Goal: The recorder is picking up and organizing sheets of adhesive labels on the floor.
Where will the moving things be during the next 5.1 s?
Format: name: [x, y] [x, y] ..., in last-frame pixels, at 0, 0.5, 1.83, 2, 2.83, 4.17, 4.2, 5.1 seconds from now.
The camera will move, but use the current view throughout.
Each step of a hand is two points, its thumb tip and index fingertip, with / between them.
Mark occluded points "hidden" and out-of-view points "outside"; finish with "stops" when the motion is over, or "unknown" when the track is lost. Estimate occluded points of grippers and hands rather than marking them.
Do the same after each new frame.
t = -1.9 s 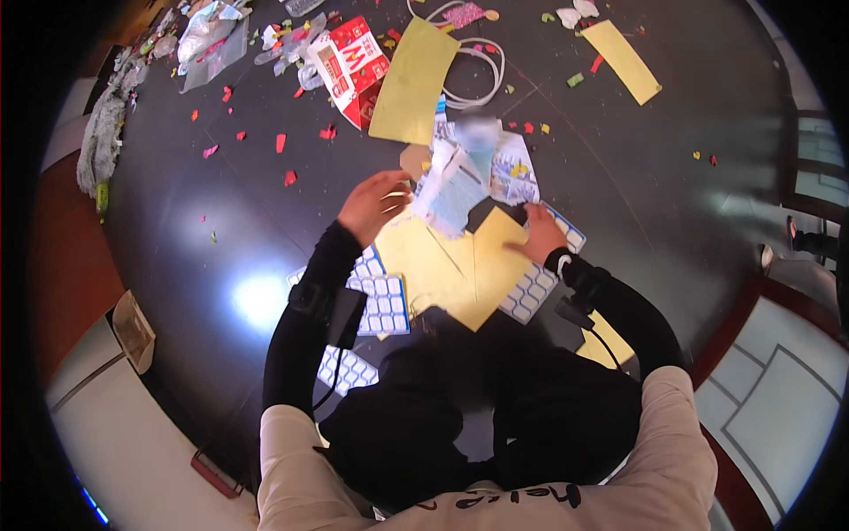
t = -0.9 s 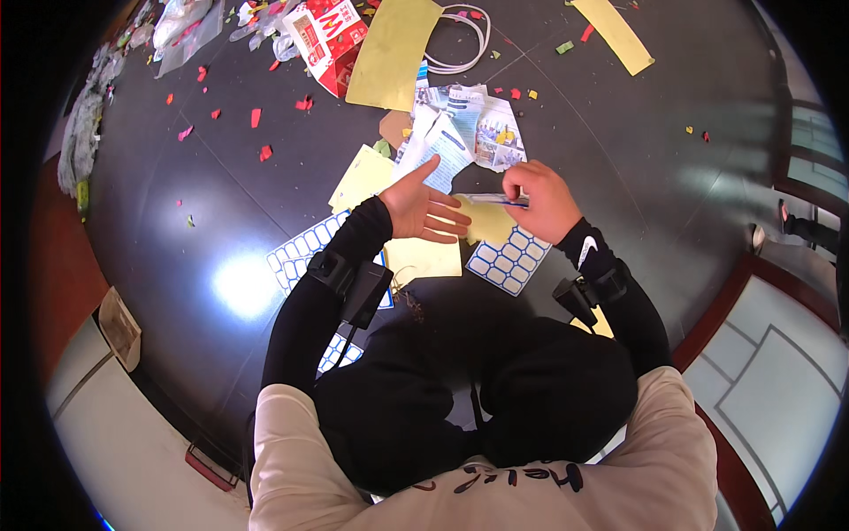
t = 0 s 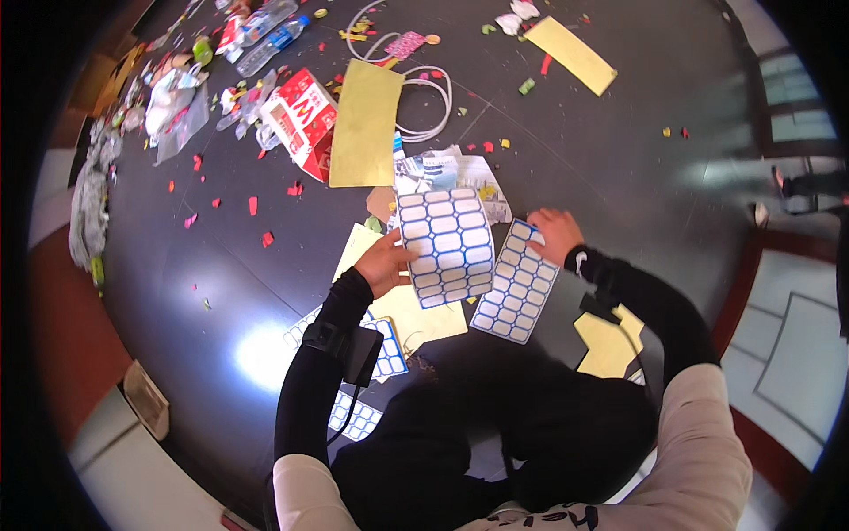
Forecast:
blue-bordered label sheet with yellow backing: [446, 246] [454, 235] [433, 215] [433, 214] hidden hidden hidden hidden
blue-bordered label sheet with yellow backing: [517, 281] [515, 281] [456, 270] [454, 269] [453, 276] [425, 177] [443, 167] [471, 154]
left hand: [416, 254]/[420, 230] [422, 234]/[429, 218] [431, 241]/[439, 234] [435, 233]/[443, 234] [447, 261]/[450, 256] [399, 276]/[390, 250] [403, 280]/[396, 249] [408, 281]/[411, 275]
right hand: [531, 243]/[532, 226] [527, 239]/[515, 220] [468, 222]/[465, 210] [462, 215]/[458, 203] [452, 214]/[455, 205] [468, 158]/[462, 152] [474, 158]/[468, 153] [479, 146]/[476, 138]

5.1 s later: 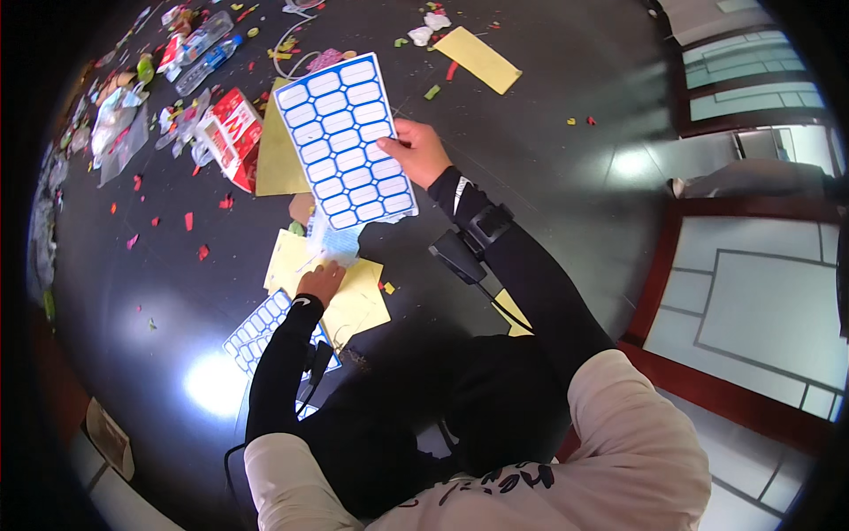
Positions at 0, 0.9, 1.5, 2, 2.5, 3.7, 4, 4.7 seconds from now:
blue-bordered label sheet with yellow backing: [345, 142] [343, 149] [362, 123] [333, 170] [345, 182] hidden hidden hidden
blue-bordered label sheet with yellow backing: [340, 285] [337, 278] [321, 271] [239, 237] [286, 221] [318, 186] [312, 186] [321, 199]
left hand: [332, 281]/[334, 275] [328, 258]/[330, 256] [292, 224]/[297, 219] [218, 152]/[242, 140] [215, 144]/[278, 117] [300, 185]/[292, 165] [295, 181]/[288, 162] [306, 195]/[300, 174]
right hand: [378, 144]/[376, 138] [376, 143]/[371, 138] [391, 128]/[387, 117] [358, 169]/[350, 161] [351, 168]/[340, 177] [352, 188]/[343, 174] [350, 187]/[344, 174] [349, 197]/[344, 192]

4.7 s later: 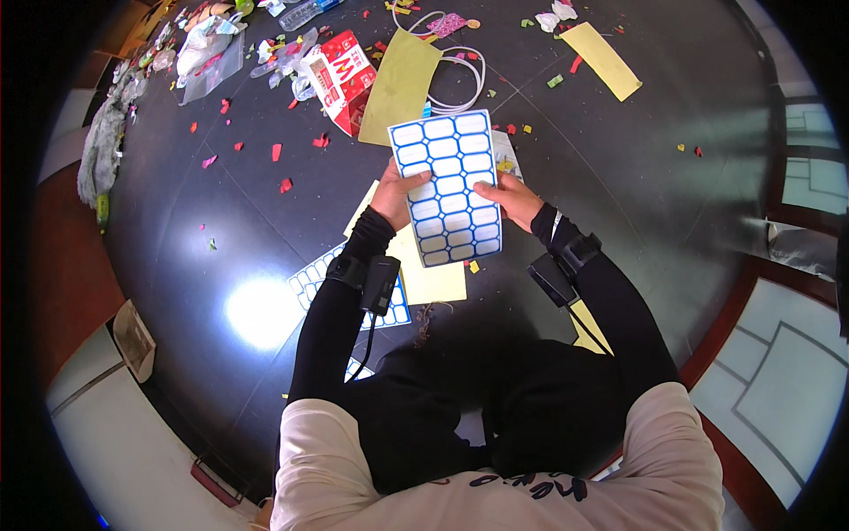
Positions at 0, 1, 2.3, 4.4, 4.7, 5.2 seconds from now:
blue-bordered label sheet with yellow backing: [448, 187] [470, 166] [481, 167] hidden hidden hidden
label sheet with a missing label: [399, 86] [399, 86] [399, 86] [456, 213] stops
left hand: [429, 175]/[425, 151] [444, 172]/[448, 155] [375, 150]/[368, 137] [424, 172]/[415, 143] [418, 169]/[411, 146] [413, 163]/[408, 145]
right hand: [473, 189]/[467, 180] [489, 186]/[481, 164] [507, 172]/[499, 159] [488, 203]/[478, 190] [491, 195]/[477, 191] [486, 202]/[471, 197]

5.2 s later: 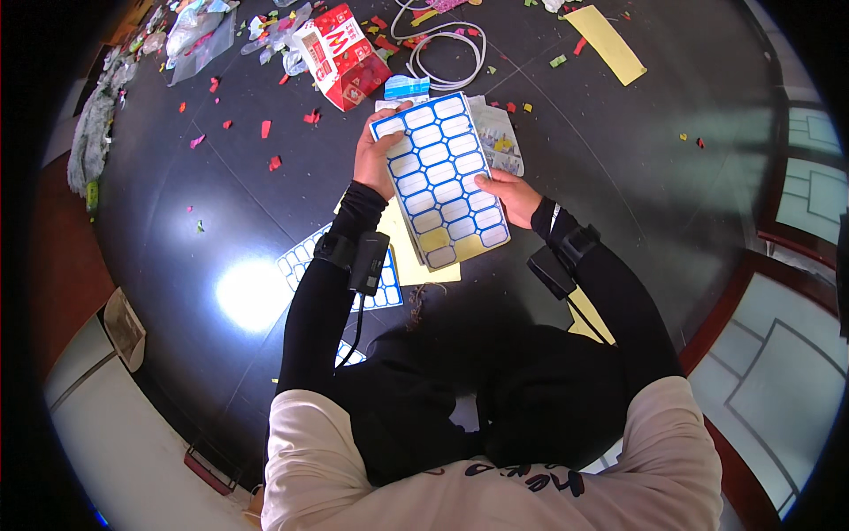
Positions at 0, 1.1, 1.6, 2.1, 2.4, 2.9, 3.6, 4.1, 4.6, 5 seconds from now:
label sheet with a missing label: [440, 179] [437, 173] [432, 170] [439, 179] [443, 175] [509, 148] [491, 159] [496, 151] [508, 178] [511, 169]
creased label sheet with crooked labels: [414, 265] [414, 265] [414, 265] [414, 265] [414, 265] [414, 265] [424, 262] [412, 214] [485, 146] [470, 139]
left hand: [402, 133]/[396, 114] [398, 132]/[380, 100] [397, 135]/[388, 102] [406, 131]/[403, 106] [413, 123]/[409, 98] [407, 235]/[400, 193] [417, 229]/[420, 225] [366, 178]/[378, 169] [436, 164]/[450, 160] [427, 175]/[422, 116]
right hand: [479, 176]/[462, 172] [483, 216]/[466, 190] [489, 213]/[475, 205] [487, 190]/[473, 186] [480, 162]/[467, 157] [536, 148]/[524, 141] [520, 150]/[508, 144] [525, 147]/[513, 142] [518, 148]/[506, 142] [517, 148]/[503, 142]

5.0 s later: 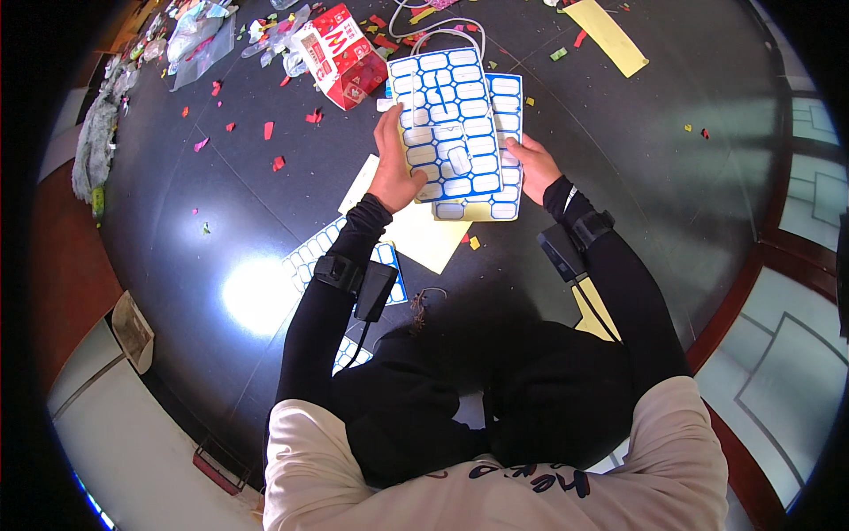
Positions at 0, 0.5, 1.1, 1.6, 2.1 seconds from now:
creased label sheet with crooked labels: [447, 126] [439, 131] [444, 146] [437, 148] [430, 159]
left hand: [417, 169]/[407, 110] [422, 144]/[406, 119] [433, 159]/[414, 120] [426, 146]/[419, 135] [420, 147]/[419, 132]
right hand: [508, 139]/[494, 133] [494, 138]/[481, 134] [500, 123]/[477, 125] [479, 139]/[465, 136] [477, 141]/[463, 141]

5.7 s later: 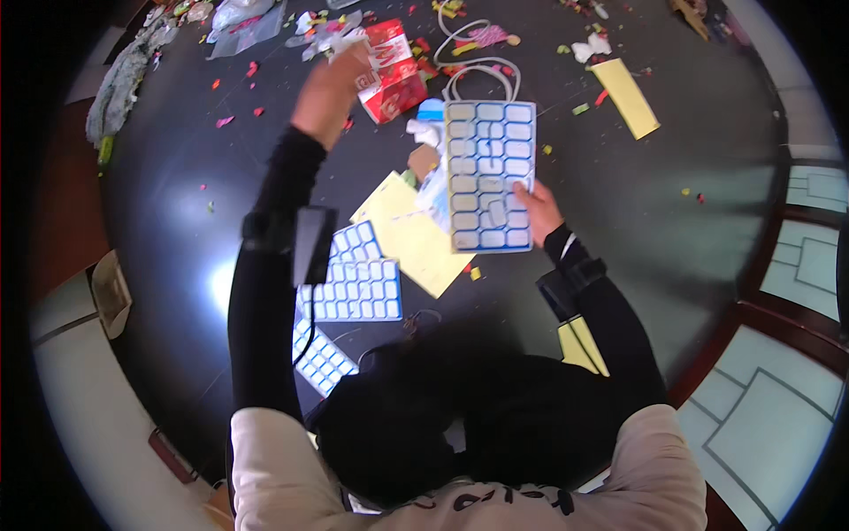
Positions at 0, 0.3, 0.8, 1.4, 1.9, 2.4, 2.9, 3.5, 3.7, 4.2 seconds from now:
creased label sheet with crooked labels: [491, 175] [476, 197] [463, 189] [508, 175] hidden hidden hidden hidden hidden hidden
blue-bordered label sheet with yellow backing: [350, 246] [350, 246] [356, 249] [460, 176] [487, 182] [477, 191] [483, 185] [471, 200] [467, 198] [478, 193]
left hand: [374, 97]/[380, 85] [358, 250]/[355, 211] [340, 236]/[336, 223] [397, 117]/[408, 114] [430, 148]/[424, 134] [424, 156]/[427, 149] [423, 154]/[419, 129] [403, 142]/[405, 128] [408, 141]/[408, 126] [374, 170]/[361, 161]
right hand: [516, 184]/[505, 179] [501, 205]/[492, 200] [491, 199]/[482, 193] [504, 187]/[495, 184] [492, 197]/[482, 186] [499, 192]/[478, 192] [485, 197]/[474, 186] [486, 196]/[476, 191] [481, 195]/[471, 194] [497, 184]/[491, 176]

